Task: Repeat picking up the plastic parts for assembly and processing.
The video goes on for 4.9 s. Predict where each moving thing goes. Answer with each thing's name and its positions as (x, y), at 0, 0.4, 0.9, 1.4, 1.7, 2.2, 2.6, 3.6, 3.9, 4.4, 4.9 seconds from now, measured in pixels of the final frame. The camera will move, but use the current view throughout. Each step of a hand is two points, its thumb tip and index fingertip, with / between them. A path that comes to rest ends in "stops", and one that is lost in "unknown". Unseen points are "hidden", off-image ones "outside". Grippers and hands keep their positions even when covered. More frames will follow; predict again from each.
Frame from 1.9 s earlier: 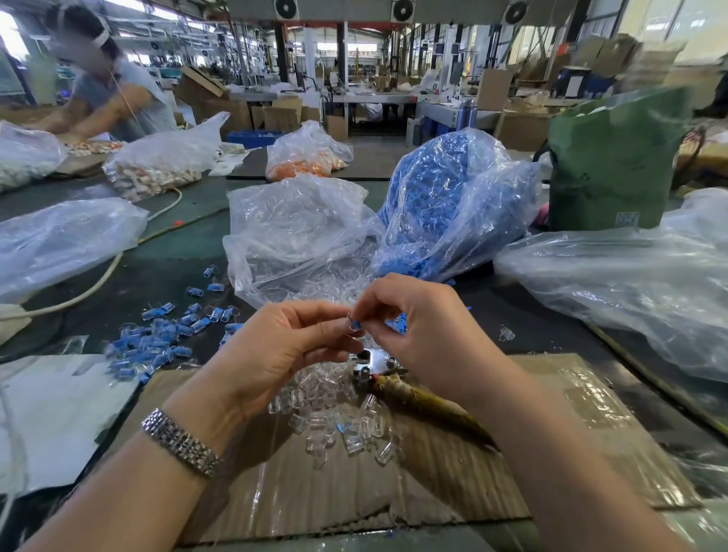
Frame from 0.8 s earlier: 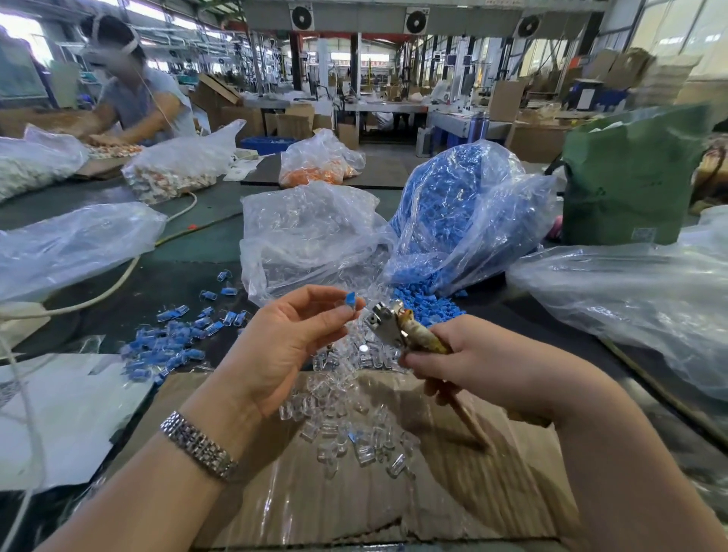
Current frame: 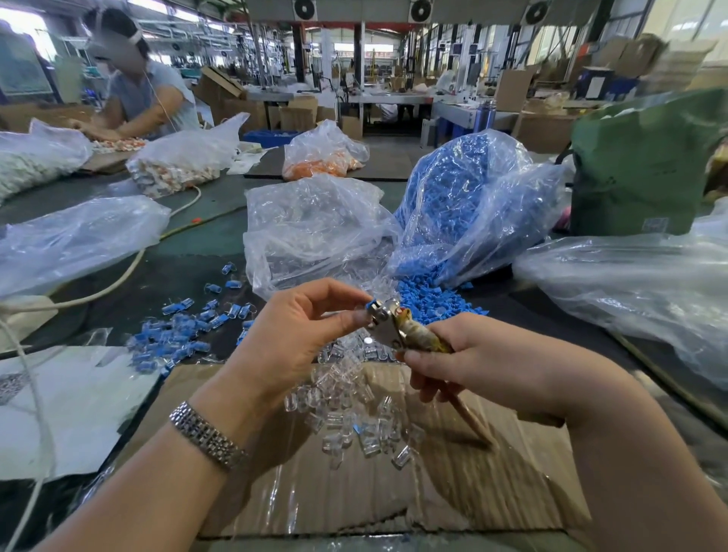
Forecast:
pliers with red and taped handles: (421, 337) (413, 333) (410, 378) (427, 398) (427, 398) (427, 398) (427, 398) (427, 398) (427, 398) (414, 366) (419, 332)
small blue plastic insert: hidden hidden hidden hidden hidden hidden (380, 313) (370, 324) (372, 325) (348, 299) (362, 300)
small clear plastic shell: hidden hidden hidden hidden hidden (327, 323) (355, 318) (363, 325) (365, 326) (341, 303) (353, 302)
left hand: (367, 320)/(374, 302) (361, 316)/(366, 299) (270, 327)/(294, 313) (322, 344)/(331, 328) (323, 346)/(322, 342) (323, 328)/(322, 318) (351, 328)/(356, 311) (367, 342)/(375, 322) (366, 339)/(376, 323) (342, 314)/(350, 297) (360, 314)/(364, 296)
right hand: (400, 353)/(420, 383) (382, 341)/(412, 367) (402, 404)/(418, 374) (469, 313)/(461, 311) (433, 342)/(444, 337) (437, 311)/(441, 313) (386, 314)/(378, 308) (375, 323)/(373, 321) (370, 330)/(377, 322) (415, 389)/(426, 386) (396, 349)/(421, 369)

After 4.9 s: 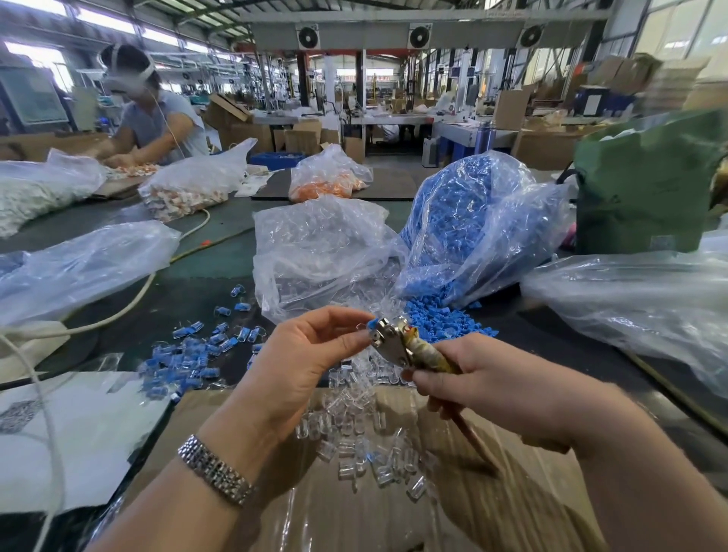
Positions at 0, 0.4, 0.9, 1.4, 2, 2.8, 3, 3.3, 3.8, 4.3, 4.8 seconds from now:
pliers with red and taped handles: (430, 356) (423, 357) (434, 375) (444, 428) (444, 428) (444, 428) (444, 428) (444, 428) (444, 428) (424, 384) (429, 359)
small blue plastic insert: hidden hidden hidden hidden hidden hidden (395, 324) (376, 346) (380, 344) (354, 320) (375, 326)
small clear plastic shell: hidden hidden hidden hidden hidden (358, 342) (368, 340) (381, 356) (371, 343) (346, 324) (366, 331)
left hand: (370, 339)/(374, 320) (372, 336)/(379, 317) (285, 327)/(290, 315) (348, 377)/(341, 372) (339, 346)/(333, 329) (350, 353)/(357, 341) (360, 355)/(366, 341) (364, 363)/(375, 341) (368, 361)/(378, 344) (347, 336)/(358, 320) (372, 339)/(378, 317)
right hand: (407, 374)/(433, 393) (401, 366)/(429, 391) (418, 397)/(451, 386) (416, 385)/(439, 378) (443, 351)/(437, 340) (444, 326)/(448, 326) (398, 332)/(399, 325) (384, 344)/(378, 341) (381, 353)/(387, 331) (428, 408)/(444, 411) (403, 374)/(437, 400)

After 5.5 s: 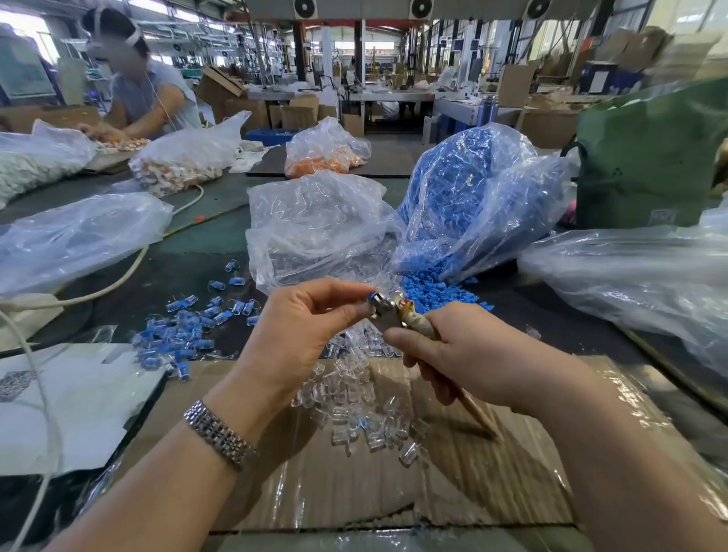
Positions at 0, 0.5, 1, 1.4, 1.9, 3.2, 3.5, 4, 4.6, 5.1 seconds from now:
pliers with red and taped handles: (419, 326) (418, 379) (439, 392) (439, 392) (439, 392) (424, 339) (424, 319) (418, 320) (429, 354) (444, 394)
small blue plastic insert: hidden hidden hidden hidden (387, 310) (350, 285) (360, 279) (372, 288) hidden hidden
small clear plastic shell: hidden hidden hidden hidden (374, 313) (343, 290) (352, 285) hidden hidden hidden
left hand: (369, 310)/(378, 287) (311, 335)/(315, 327) (338, 339)/(335, 333) (332, 332)/(341, 317) (367, 321)/(373, 311) (344, 297)/(352, 286) (356, 293)/(361, 276) (370, 301)/(377, 284) (279, 299)/(285, 289) (335, 345)/(338, 344)
right hand: (381, 332)/(418, 365) (404, 408)/(431, 373) (465, 311)/(451, 308) (438, 326)/(426, 322) (391, 320)/(388, 305) (420, 359)/(443, 371) (403, 341)/(423, 359) (393, 329)/(416, 354) (419, 374)/(442, 358) (418, 341)/(441, 342)

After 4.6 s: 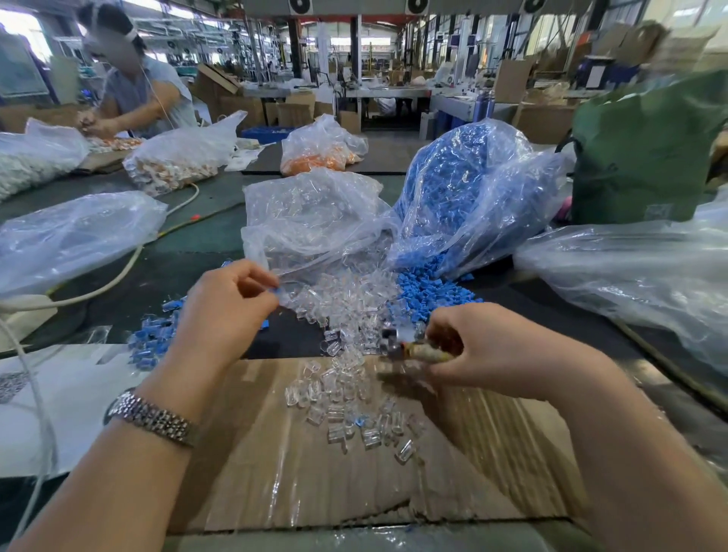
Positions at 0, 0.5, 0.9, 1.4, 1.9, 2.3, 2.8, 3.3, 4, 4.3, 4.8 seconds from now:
pliers with red and taped handles: (425, 352) (440, 391) (440, 391) (440, 391) (440, 391) (440, 391) (440, 391) (427, 337) (419, 327) (414, 324) (418, 371)
small blue plastic insert: hidden hidden hidden hidden (413, 311) (373, 315) (368, 312) (344, 281) (372, 297) (368, 299) hidden
small clear plastic shell: hidden hidden hidden (346, 317) (362, 313) (366, 319) (357, 312) (335, 286) hidden hidden hidden
left hand: (274, 298)/(280, 288) (332, 343)/(335, 342) (333, 328)/(324, 327) (347, 320)/(335, 322) (353, 311)/(367, 307) (360, 312)/(376, 309) (357, 329)/(367, 313) (340, 296)/(348, 282) (370, 311)/(374, 292) (366, 310)/(370, 295) (262, 316)/(277, 302)
right hand: (415, 372)/(438, 355) (414, 338)/(437, 339) (441, 322)/(424, 319) (442, 334)/(431, 331) (417, 303)/(418, 300) (378, 312)/(372, 307) (401, 353)/(412, 323) (417, 360)/(432, 366) (394, 338)/(419, 365) (379, 326)/(415, 362) (411, 390)/(432, 370)

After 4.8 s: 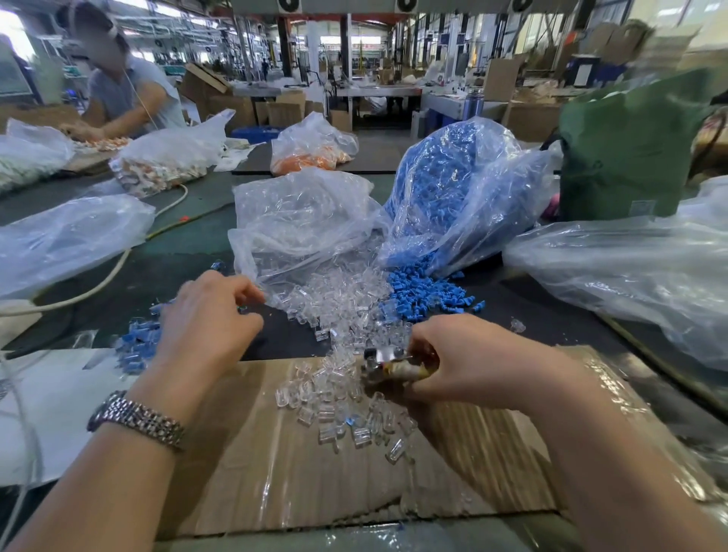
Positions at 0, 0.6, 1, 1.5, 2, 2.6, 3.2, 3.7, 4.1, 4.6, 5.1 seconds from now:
pliers with red and taped handles: (407, 369) (426, 391) (426, 391) (426, 391) (426, 391) (426, 391) (410, 373) (414, 324) (411, 326) (411, 324) (429, 391)
small blue plastic insert: hidden hidden (437, 336) (400, 309) (369, 314) (362, 308) (338, 287) (357, 295) (364, 300) (338, 286) hidden
small clear plastic shell: hidden hidden (312, 312) (346, 303) (362, 318) (351, 306) (331, 293) hidden hidden hidden hidden
left hand: (251, 317)/(266, 303) (328, 333)/(315, 333) (307, 319)/(307, 310) (341, 321)/(351, 304) (359, 334)/(367, 314) (352, 325)/(358, 310) (330, 306)/(338, 290) (355, 308)/(359, 286) (360, 310)/(367, 290) (338, 299)/(337, 280) (340, 333)/(343, 328)
right hand: (401, 388)/(421, 368) (450, 295)/(459, 309) (441, 341)/(441, 338) (396, 316)/(402, 311) (378, 313)/(372, 310) (418, 327)/(410, 318) (412, 391)/(421, 376) (394, 340)/(416, 358) (388, 337)/(414, 354) (384, 340)/(420, 349) (395, 365)/(422, 355)

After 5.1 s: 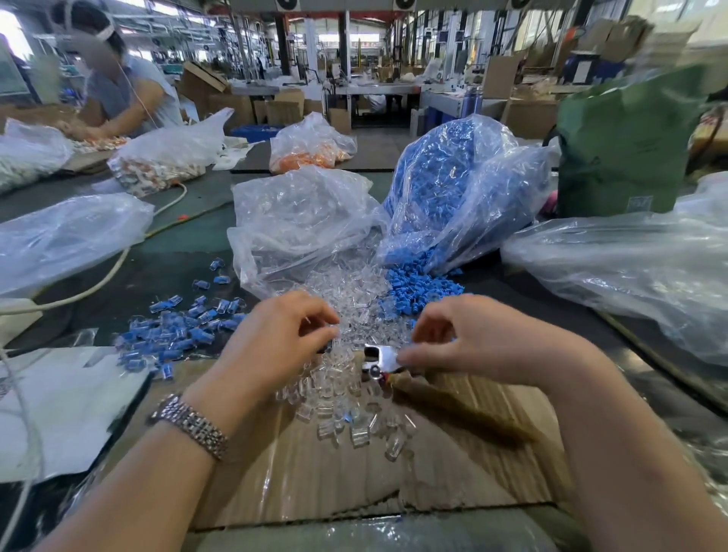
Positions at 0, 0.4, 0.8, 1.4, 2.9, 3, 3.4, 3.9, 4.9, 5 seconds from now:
pliers with red and taped handles: (425, 388) (425, 388) (425, 388) (425, 388) (425, 388) (425, 388) (409, 364) (411, 316) (418, 362) (419, 368)
small blue plastic insert: hidden hidden hidden (370, 299) (363, 304) (356, 299) (341, 287) (348, 281) hidden hidden
small clear plastic shell: hidden hidden (339, 306) (361, 309) (354, 308) (348, 303) (334, 291) (340, 285) hidden hidden
left hand: (338, 329)/(341, 324) (335, 327)/(329, 322) (330, 316)/(339, 303) (359, 322)/(361, 302) (352, 319)/(359, 301) (348, 313)/(353, 296) (332, 303)/(343, 284) (346, 299)/(351, 279) (253, 298)/(265, 290) (237, 307)/(253, 295)
right hand: (392, 361)/(420, 351) (465, 320)/(465, 320) (452, 325)/(460, 328) (374, 305)/(373, 294) (370, 312)/(371, 284) (393, 345)/(398, 302) (419, 384)/(422, 370) (393, 336)/(401, 358) (417, 387)/(422, 358) (416, 396)/(413, 357)

